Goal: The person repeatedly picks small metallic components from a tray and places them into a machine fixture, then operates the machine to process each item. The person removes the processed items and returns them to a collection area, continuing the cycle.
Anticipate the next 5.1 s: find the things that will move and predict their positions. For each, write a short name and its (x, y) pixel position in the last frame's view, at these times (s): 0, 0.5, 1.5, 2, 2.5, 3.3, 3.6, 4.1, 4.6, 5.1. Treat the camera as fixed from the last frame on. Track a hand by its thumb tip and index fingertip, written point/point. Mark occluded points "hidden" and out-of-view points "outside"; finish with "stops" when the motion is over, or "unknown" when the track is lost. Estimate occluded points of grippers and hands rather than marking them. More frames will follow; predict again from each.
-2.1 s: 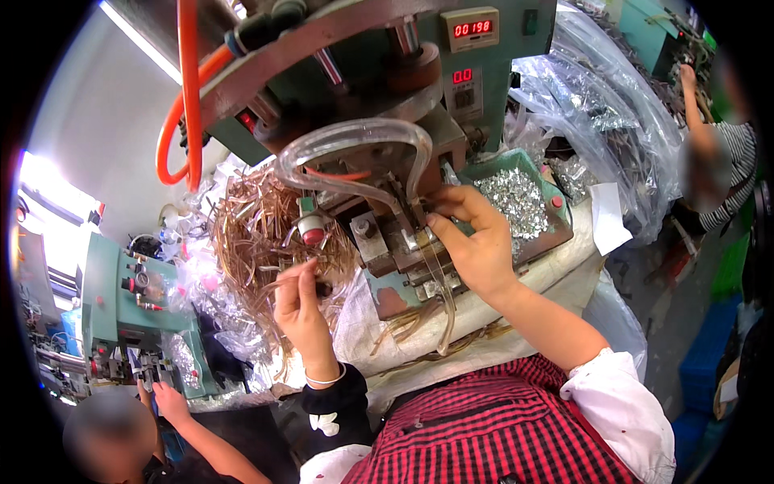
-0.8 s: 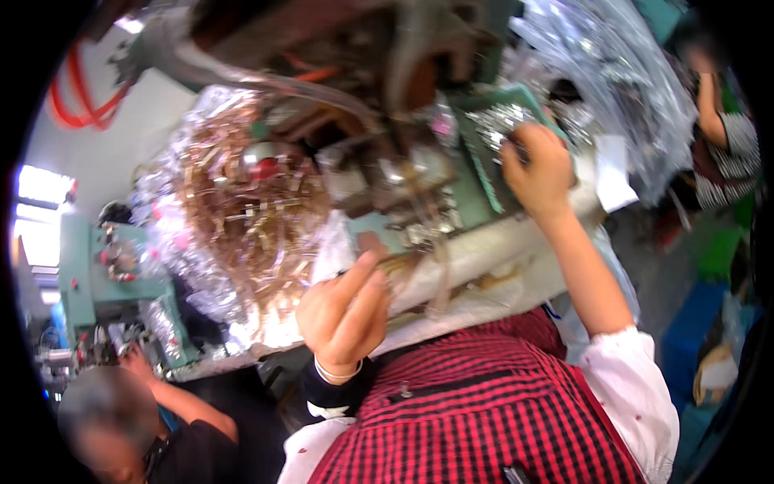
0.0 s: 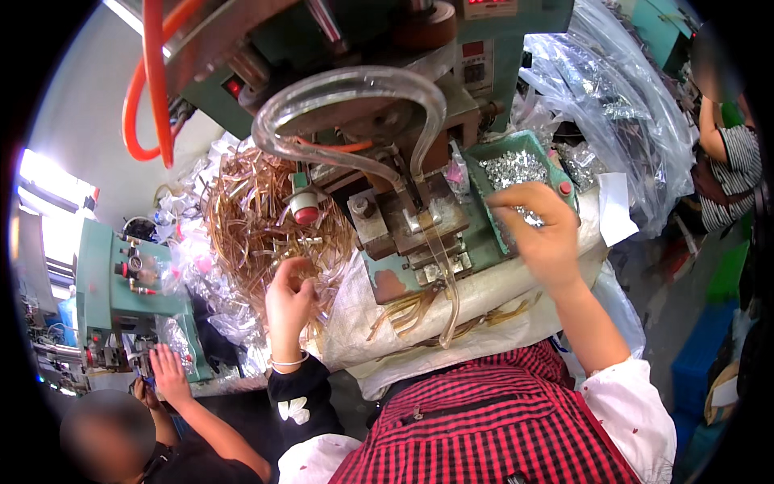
translucent amber plastic strip: (298, 267) (278, 253) (453, 254) (446, 261) (446, 261) hidden hidden hidden hidden hidden
translucent amber plastic strip: hidden hidden hidden hidden (273, 254) (449, 266) (448, 255) (451, 268) (451, 268) hidden
translucent amber plastic strip: hidden hidden hidden hidden hidden hidden hidden hidden (293, 244) (314, 261)
small silver metal hinge: (489, 202) (409, 199) hidden hidden hidden hidden hidden hidden hidden hidden
small silver metal hinge: hidden hidden hidden hidden hidden hidden hidden hidden (512, 164) (414, 198)
left hand: (309, 278)/(308, 270) (283, 262)/(279, 251) (439, 298)/(437, 284) (266, 312)/(264, 305) (292, 261)/(288, 255) (455, 269)/(457, 267) (458, 278)/(459, 270) (229, 251)/(221, 259) (298, 250)/(297, 241) (301, 279)/(306, 278)
right hand: (502, 213)/(496, 199) (415, 206)/(420, 164) (532, 168)/(531, 160) (525, 155)/(521, 142) (476, 195)/(472, 177) (515, 191)/(522, 172) (531, 183)/(531, 174) (510, 172)/(510, 162) (513, 170)/(510, 160) (424, 205)/(431, 164)

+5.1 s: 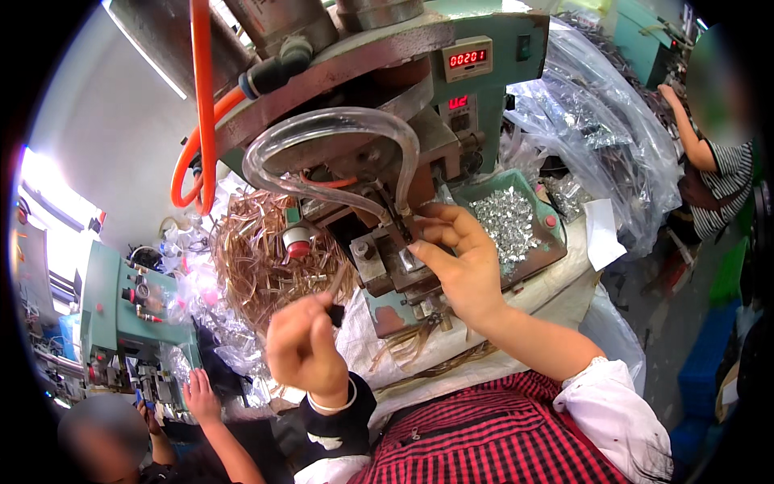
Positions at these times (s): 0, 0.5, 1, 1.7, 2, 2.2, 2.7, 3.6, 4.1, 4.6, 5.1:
translucent amber plastic strip: (324, 298) (438, 300) (437, 305) (437, 305) (437, 305) hidden hidden hidden hidden hidden hidden
translucent amber plastic strip: hidden hidden hidden (272, 304) (322, 310) (354, 299) (440, 298) (438, 307) (438, 307) hidden hidden
translucent amber plastic strip: hidden hidden hidden hidden hidden hidden hidden hidden (300, 287) (339, 279) (436, 301)
small silver metal hinge: hidden hidden (509, 202) (479, 231) (421, 236) (410, 243) hidden hidden hidden hidden hidden
small silver metal hinge: hidden hidden hidden hidden hidden hidden hidden (509, 207) (438, 223) (412, 256) hidden
left hand: (312, 313)/(316, 313) (451, 305)/(450, 304) (337, 346)/(339, 335) (276, 309)/(275, 300) (338, 304)/(333, 296) (365, 317)/(351, 313) (442, 301)/(445, 300) (291, 290)/(284, 298) (310, 287)/(311, 288) (346, 286)/(340, 282) (449, 303)/(444, 299)
right hand: (418, 248)/(423, 211) (508, 229)/(512, 218) (512, 206)/(513, 199) (490, 239)/(487, 225) (427, 244)/(434, 212) (419, 247)/(427, 206) (511, 231)/(513, 219) (511, 212)/(513, 206) (448, 236)/(446, 216) (424, 268)/(423, 222) (498, 230)/(500, 220)

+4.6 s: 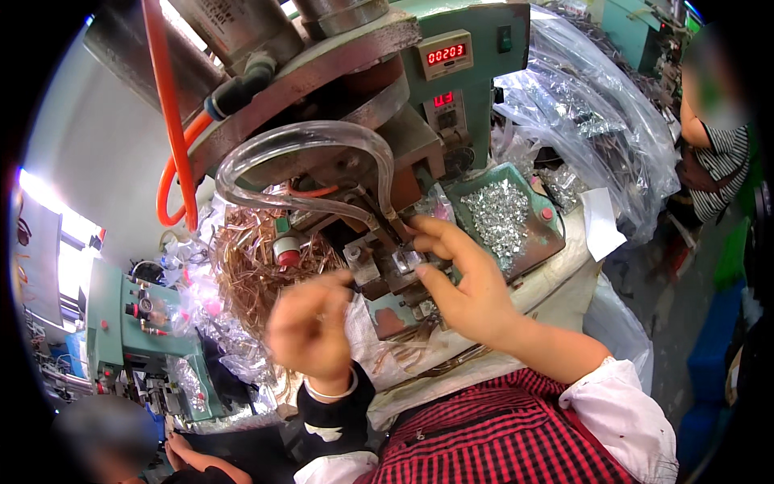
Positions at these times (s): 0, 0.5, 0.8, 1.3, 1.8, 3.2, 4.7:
translucent amber plastic strip: (333, 283) (433, 300) (438, 308) (438, 308) (438, 308) hidden hidden
translucent amber plastic strip: hidden hidden hidden hidden (305, 286) (439, 304) (445, 304)
small silver metal hinge: hidden hidden hidden (497, 205) (430, 227) hidden hidden
left hand: (342, 289)/(335, 285) (448, 301)/(442, 298) (416, 332)/(413, 321) (281, 307)/(277, 308) (315, 287)/(314, 284) (447, 327)/(440, 316) (293, 308)/(289, 302)
right hand: (420, 268)/(418, 221) (497, 225)/(498, 215) (507, 198)/(506, 192) (504, 210)/(501, 201) (435, 236)/(434, 225) (524, 254)/(530, 231) (535, 227)/(533, 220)

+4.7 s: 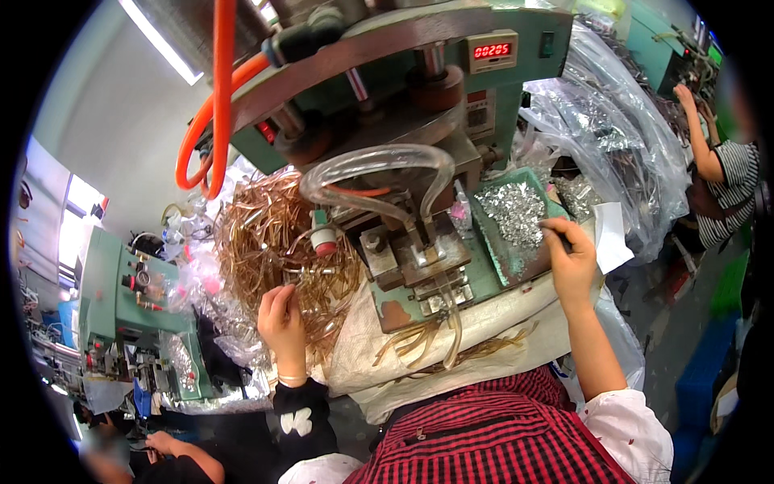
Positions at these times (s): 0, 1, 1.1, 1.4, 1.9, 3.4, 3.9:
translucent amber plastic strip: (290, 288) (450, 289) (448, 287) (455, 256) (444, 258) hidden hidden
left hand: (295, 295)/(291, 288) (462, 297)/(460, 296) (460, 297)/(458, 297) (448, 318)/(444, 307) (310, 344)/(305, 342) (462, 298)/(459, 292) (433, 337)/(433, 327)
right hand: (547, 234)/(546, 226) (541, 212)/(548, 184) (541, 220)/(546, 195) (523, 223)/(530, 214) (524, 212)/(524, 209) (533, 211)/(538, 184) (514, 222)/(521, 218)

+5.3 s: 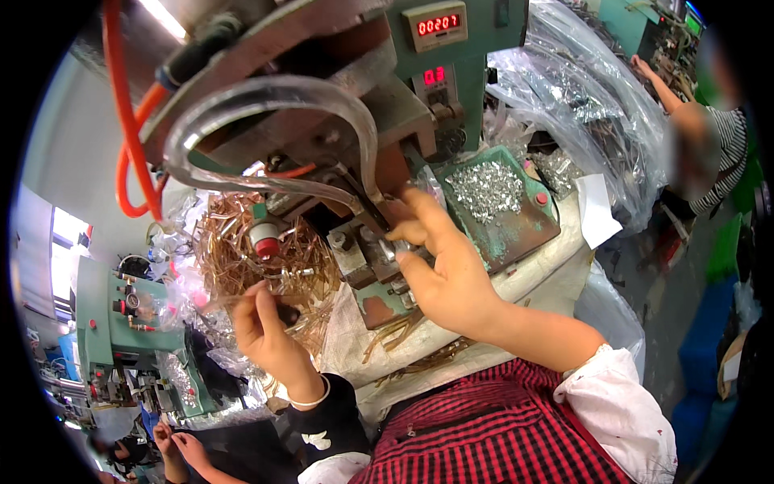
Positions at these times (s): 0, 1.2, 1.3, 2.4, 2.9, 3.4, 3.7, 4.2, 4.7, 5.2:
translucent amber plastic strip: (239, 296) (453, 280) (453, 280) hidden hidden hidden hidden hidden hidden hidden
translucent amber plastic strip: hidden hidden hidden (336, 300) (429, 290) (424, 297) (424, 297) (424, 297) hidden hidden
translucent amber plastic strip: hidden hidden hidden hidden hidden hidden hidden (311, 310) (433, 363) (239, 273)
small silver metal hinge: hidden (506, 201) (494, 202) (400, 233) hidden hidden hidden hidden hidden hidden
left hand: (255, 291)/(271, 288) (276, 327)/(267, 322) (277, 315)/(274, 311) (359, 310)/(342, 305) (442, 294)/(437, 291) (333, 336)/(321, 330) (296, 304)/(290, 304) (314, 310)/(311, 318) (445, 353)/(440, 350) (286, 253)/(268, 247)
right hand: (402, 249)/(397, 193) (511, 209)/(511, 200) (502, 206)/(502, 197) (402, 243)/(410, 199) (518, 203)/(519, 183) (503, 219)/(508, 215) (505, 207)/(509, 203) (506, 222)/(512, 221) (507, 218)/(513, 217) (515, 222)/(521, 217)

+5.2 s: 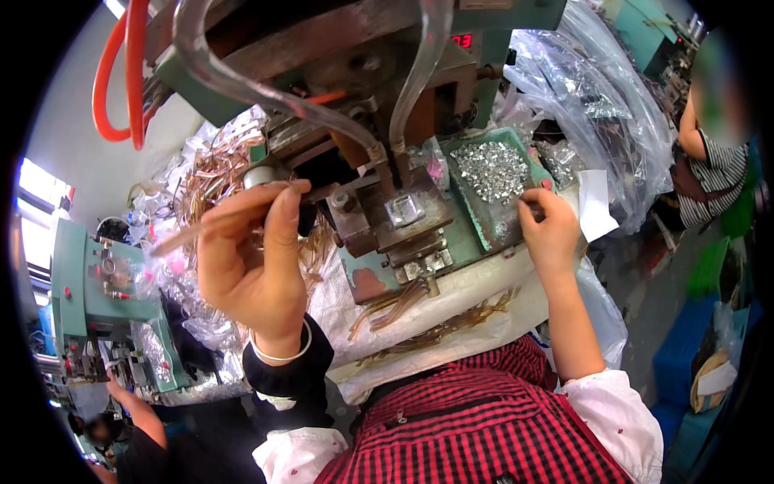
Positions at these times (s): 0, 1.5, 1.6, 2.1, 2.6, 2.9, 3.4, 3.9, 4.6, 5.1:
translucent amber plastic strip: (236, 218) (293, 227) (386, 258) (395, 245) (434, 259) (435, 263) (434, 271) (434, 271) hidden hidden
translucent amber plastic strip: hidden hidden hidden hidden hidden hidden hidden hidden (229, 236) (433, 262)
small silver metal hinge: (520, 197) (411, 203) (411, 203) (411, 203) hidden hidden hidden hidden hidden hidden
small silver metal hinge: hidden hidden hidden hidden hidden hidden (516, 184) (493, 203) (405, 205) hidden
left hand: (290, 203)/(270, 194) (305, 235)/(299, 233) (372, 263)/(368, 262) (387, 256)/(383, 256) (429, 249)/(435, 248) (427, 245)/(433, 244) (412, 314)/(401, 308) (284, 294)/(282, 294) (245, 244)/(240, 225) (444, 271)/(446, 265)
right hand: (519, 206)/(526, 202) (435, 210)/(416, 158) (443, 224)/(419, 155) (453, 209)/(429, 163) (528, 182)/(522, 174) (510, 206)/(514, 200) (517, 190)/(518, 185) (501, 205)/(498, 195) (438, 232)/(432, 179) (525, 190)/(525, 178)

